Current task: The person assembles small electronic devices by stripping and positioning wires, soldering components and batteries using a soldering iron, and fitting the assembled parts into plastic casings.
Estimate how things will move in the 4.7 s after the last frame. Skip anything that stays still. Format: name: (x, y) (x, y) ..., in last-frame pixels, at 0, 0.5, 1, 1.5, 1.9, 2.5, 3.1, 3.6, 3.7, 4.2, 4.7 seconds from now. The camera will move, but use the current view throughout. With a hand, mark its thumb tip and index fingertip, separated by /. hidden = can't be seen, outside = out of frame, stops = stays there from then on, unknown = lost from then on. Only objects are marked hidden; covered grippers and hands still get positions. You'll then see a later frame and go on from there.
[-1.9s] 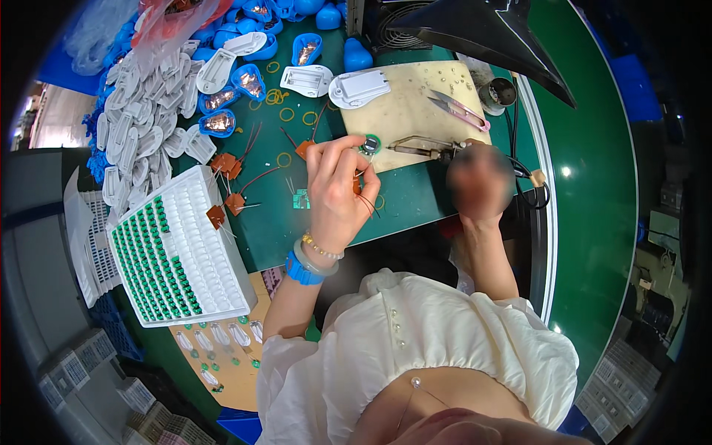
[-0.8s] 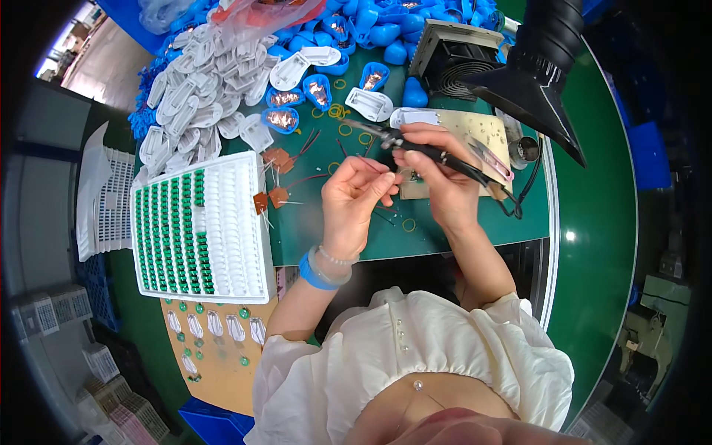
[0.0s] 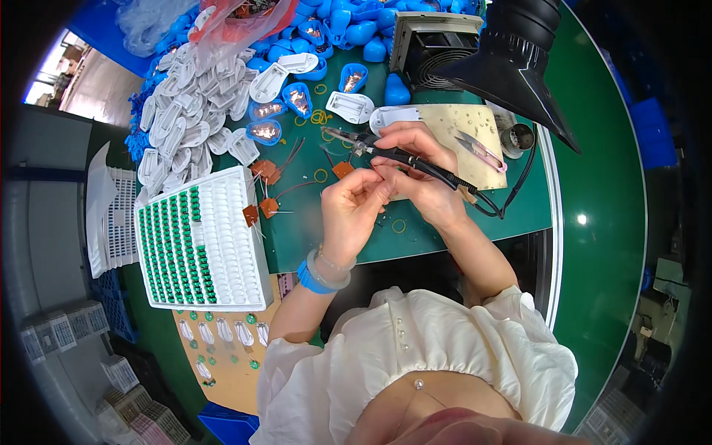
black soldering iron: (392, 154) (391, 152) (391, 147) (424, 152) (482, 148) (478, 138) stops
round green circuit board with wired orange battery: hidden hidden hidden (410, 176) (401, 178) (392, 177) stops
left hand: (389, 182)/(390, 182) (385, 182)/(385, 178) (373, 175)/(378, 174) (380, 164)/(378, 162) (391, 132)/(388, 126) stops
right hand: (386, 171)/(383, 145) (383, 171)/(382, 145) (382, 163)/(383, 138) (414, 158)/(420, 139) (489, 150)/(488, 141) (489, 140)/(488, 135) (488, 143)/(488, 136) (495, 144)/(493, 137) stops

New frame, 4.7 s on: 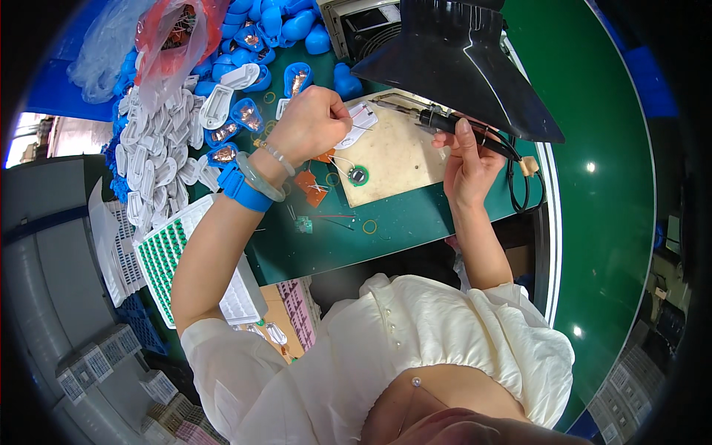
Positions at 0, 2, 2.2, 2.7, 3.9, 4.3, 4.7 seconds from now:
right hand: (463, 125)/(462, 116) (452, 134)/(451, 129) (453, 133)/(452, 128) stops

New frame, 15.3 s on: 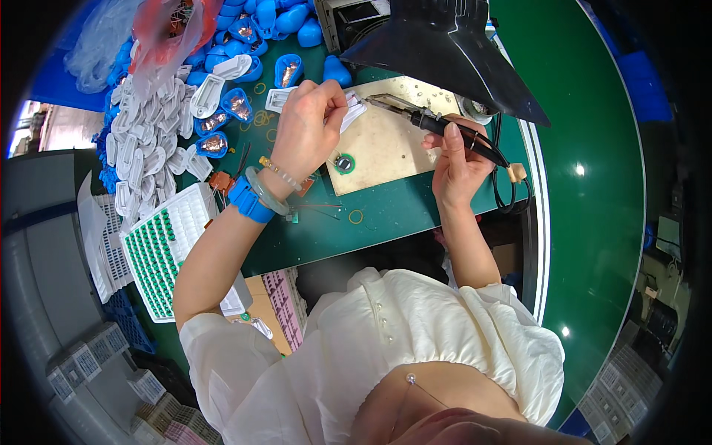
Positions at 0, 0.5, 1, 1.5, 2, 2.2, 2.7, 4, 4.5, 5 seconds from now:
left hand: (338, 110)/(338, 105) (337, 110)/(337, 105) (338, 109)/(338, 104) (338, 110)/(337, 105) (337, 112)/(334, 108) (333, 112)/(330, 107) (328, 108)/(323, 104) stops

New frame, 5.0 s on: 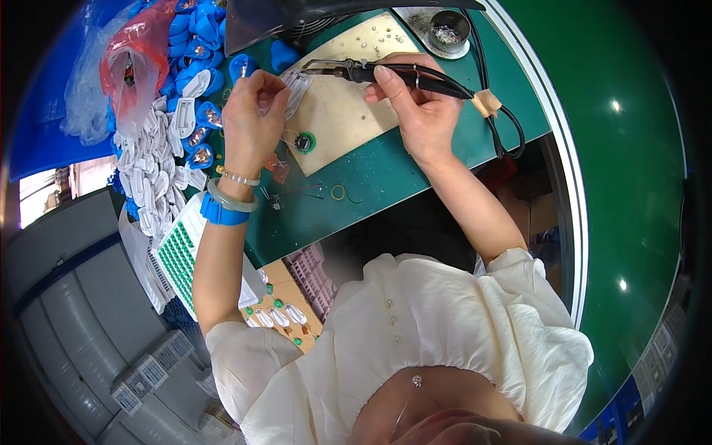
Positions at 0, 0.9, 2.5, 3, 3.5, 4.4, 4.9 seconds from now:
black soldering iron: (373, 72) hidden (388, 77) hidden hidden hidden hidden

